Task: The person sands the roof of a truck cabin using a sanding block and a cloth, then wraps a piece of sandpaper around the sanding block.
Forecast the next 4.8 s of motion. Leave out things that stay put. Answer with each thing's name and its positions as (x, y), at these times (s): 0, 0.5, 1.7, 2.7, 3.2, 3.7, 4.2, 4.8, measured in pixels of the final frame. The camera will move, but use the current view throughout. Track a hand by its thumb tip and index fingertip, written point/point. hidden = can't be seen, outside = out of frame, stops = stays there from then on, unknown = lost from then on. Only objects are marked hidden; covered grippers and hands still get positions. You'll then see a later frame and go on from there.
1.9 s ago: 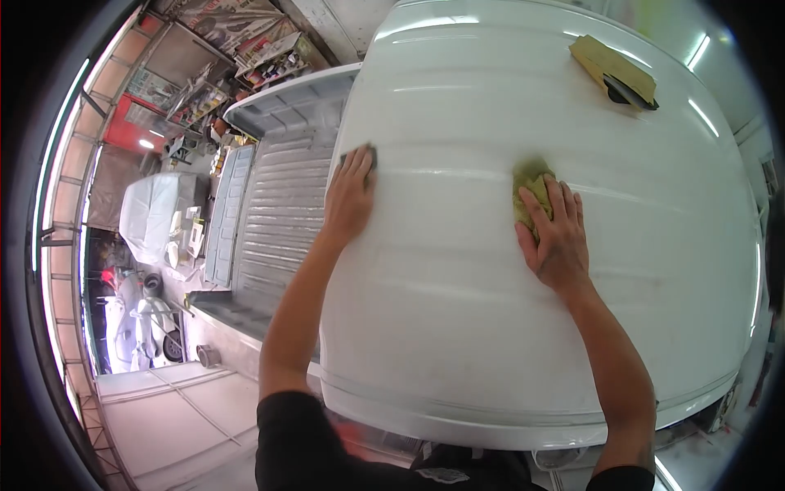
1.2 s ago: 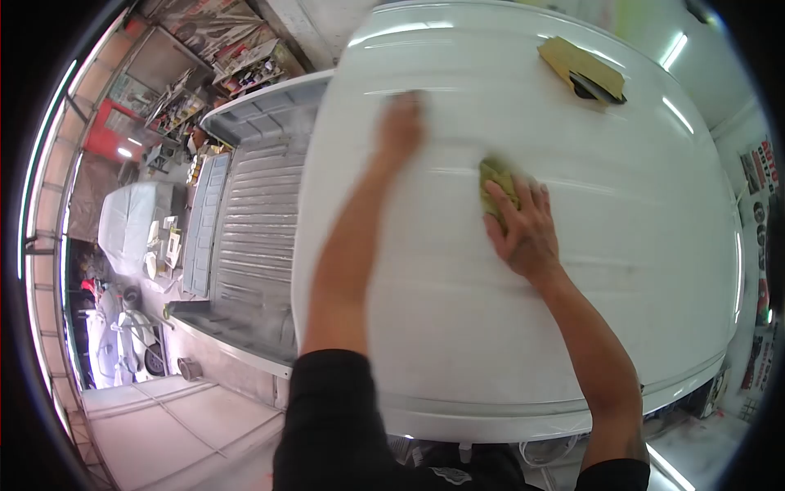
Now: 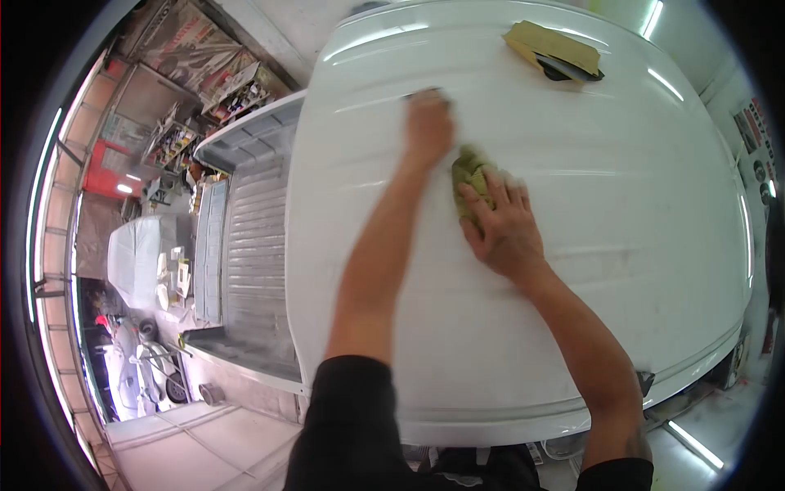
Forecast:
folded gray sandpaper: (428, 99) (483, 103) (345, 145) (335, 163) (351, 148) (387, 132) (397, 126) (409, 118)
green cloth: (472, 183) (485, 190) (582, 178) (577, 179) stops
left hand: (435, 109)/(429, 98) (490, 120)/(487, 105) (377, 151)/(371, 135) (360, 167)/(355, 155) (380, 156)/(370, 141) (411, 145)/(405, 134) (410, 139)/(405, 126) (403, 123)/(403, 112)
right hand: (468, 221)/(465, 186) (472, 220)/(469, 185) (566, 202)/(571, 172) stops

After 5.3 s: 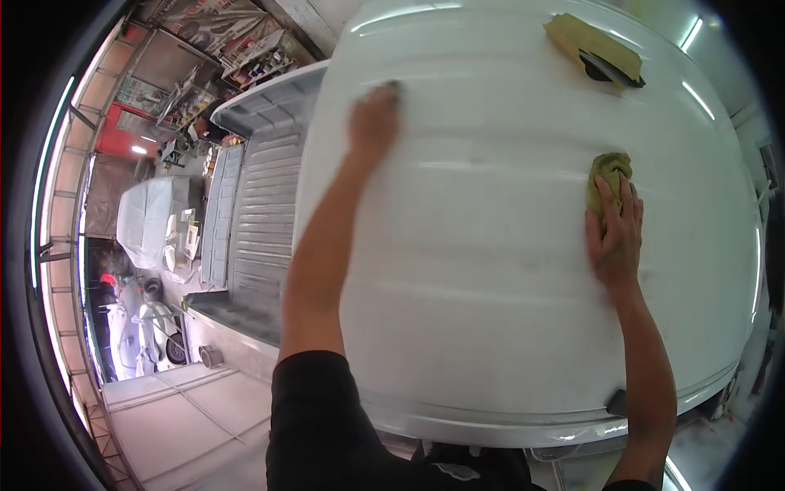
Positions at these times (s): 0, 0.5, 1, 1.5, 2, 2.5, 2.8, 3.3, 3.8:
folded gray sandpaper: (385, 93) (354, 96) (352, 95) (378, 88) (419, 87) (497, 82) (357, 95) (349, 117) (368, 126)
left hand: (389, 100)/(391, 90) (372, 100)/(374, 95) (370, 99)/(373, 95) (397, 97)/(396, 92) (430, 94)/(427, 87) (499, 91)/(494, 84) (389, 99)/(389, 92) (386, 126)/(384, 112) (392, 132)/(396, 124)

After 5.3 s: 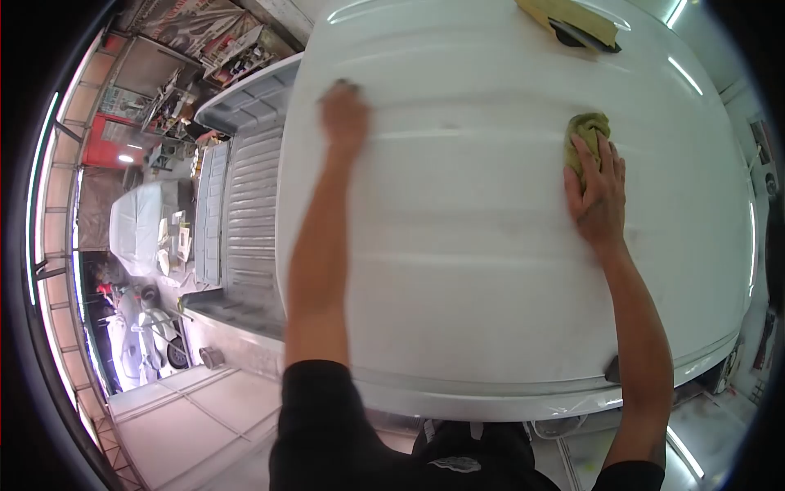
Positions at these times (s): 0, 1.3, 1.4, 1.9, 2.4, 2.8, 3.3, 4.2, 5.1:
folded gray sandpaper: (343, 91) (321, 69) (313, 89) (285, 110) (277, 114) (298, 80) (301, 84) (446, 61) (370, 71)
left hand: (372, 96)/(370, 86) (331, 74)/(325, 69) (324, 96)/(319, 85) (289, 116)/(290, 114) (280, 115)/(285, 119) (300, 85)/(299, 83) (306, 93)/(303, 84) (450, 73)/(446, 56) (396, 78)/(395, 67)

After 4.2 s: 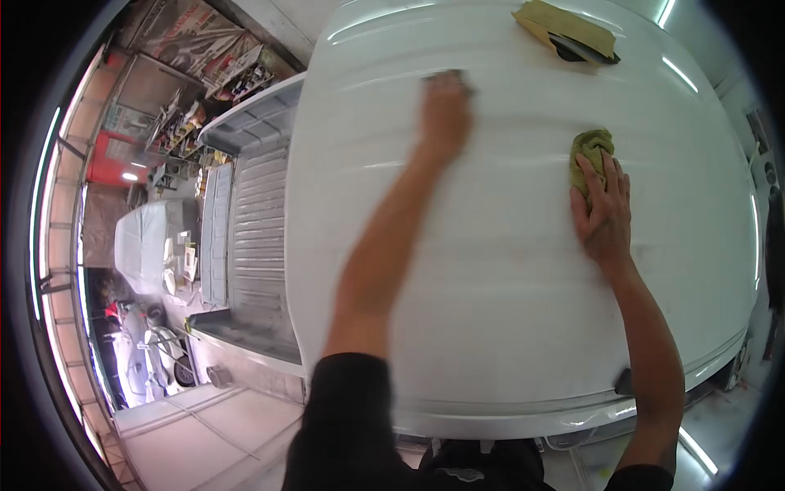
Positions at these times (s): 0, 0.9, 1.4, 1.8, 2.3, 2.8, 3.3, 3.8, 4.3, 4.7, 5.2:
folded gray sandpaper: (449, 83) (373, 96) (379, 106) (362, 128) (383, 129) (355, 133) (334, 139) (319, 139) (365, 96) (515, 83) (381, 93)
left hand: (454, 95)/(449, 78) (400, 102)/(399, 90) (412, 113)/(403, 101) (400, 131)/(396, 114) (407, 131)/(400, 123) (384, 141)/(382, 128) (356, 146)/(347, 135) (348, 143)/(344, 132) (391, 101)/(388, 91) (502, 95)/(500, 79) (379, 107)/(380, 92)

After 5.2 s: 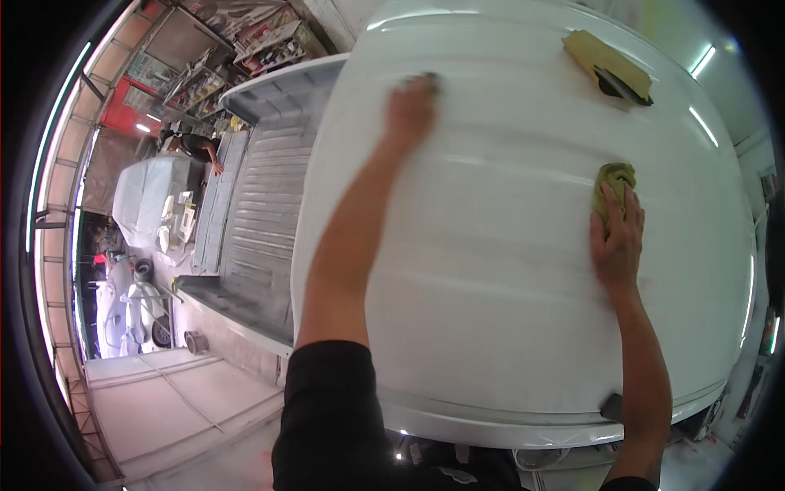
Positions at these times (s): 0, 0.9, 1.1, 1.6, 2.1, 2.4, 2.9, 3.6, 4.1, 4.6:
folded gray sandpaper: (423, 85) (575, 135) (404, 110) (448, 71) (426, 80) (600, 118) (584, 140) (424, 87) (550, 164) (469, 208)
green cloth: (613, 190) (613, 188) (614, 183) (614, 172) (609, 172) (617, 174) (614, 187) (616, 190) (619, 205) (617, 207)
left hand: (419, 97)/(423, 83) (564, 145)/(574, 129) (433, 119)/(430, 103) (480, 76)/(472, 73) (446, 89)/(443, 82) (595, 131)/(597, 114) (572, 148)/(581, 131) (434, 96)/(435, 88) (538, 180)/(545, 162) (460, 229)/(462, 204)
right hand: (598, 217)/(605, 185) (599, 213)/(611, 184) (602, 209)/(613, 180) (602, 204)/(613, 173) (598, 199)/(608, 170) (600, 203)/(610, 174) (601, 214)/(612, 186) (600, 219)/(612, 191) (607, 235)/(620, 208) (612, 241)/(627, 217)

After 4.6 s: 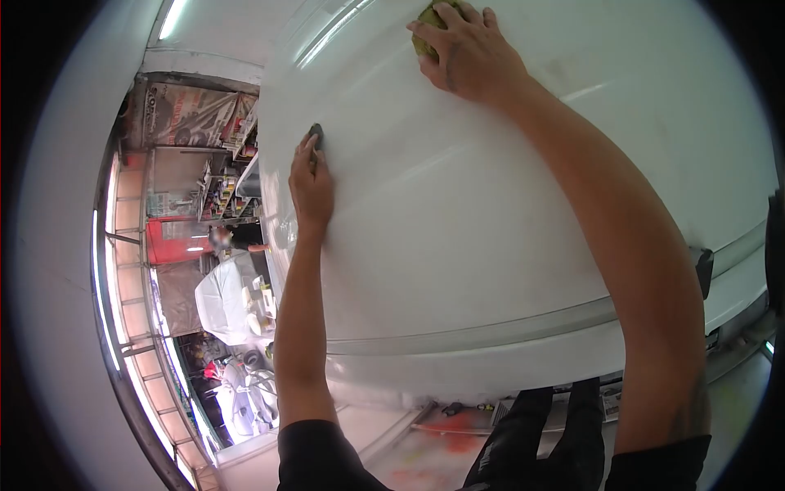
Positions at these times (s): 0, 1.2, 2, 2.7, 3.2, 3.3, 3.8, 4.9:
folded gray sandpaper: (315, 139) (311, 136) (312, 133) (311, 134) (314, 140) (311, 135) (311, 134) (297, 139)
green cloth: (435, 29) (443, 22) (443, 22) (443, 22) (443, 22) (443, 22) (347, 85) (586, 114)
black rectangular sanding block: (703, 270) (683, 246) outside (344, 30) (275, 133) (290, 81) (312, 87) (511, 32)
left hand: (315, 157)/(313, 141) (314, 143)/(311, 135) (318, 146)/(309, 126) (317, 147)/(307, 130) (319, 148)/(314, 131) (319, 148)/(310, 129) (317, 148)/(310, 128) (302, 143)/(300, 144)
right hand: (428, 54)/(428, 25) (669, 282)/(669, 218) outside (331, 34)/(347, 20) (270, 128)/(283, 113) (287, 82)/(303, 70) (309, 86)/(323, 73) (502, 27)/(519, 12)

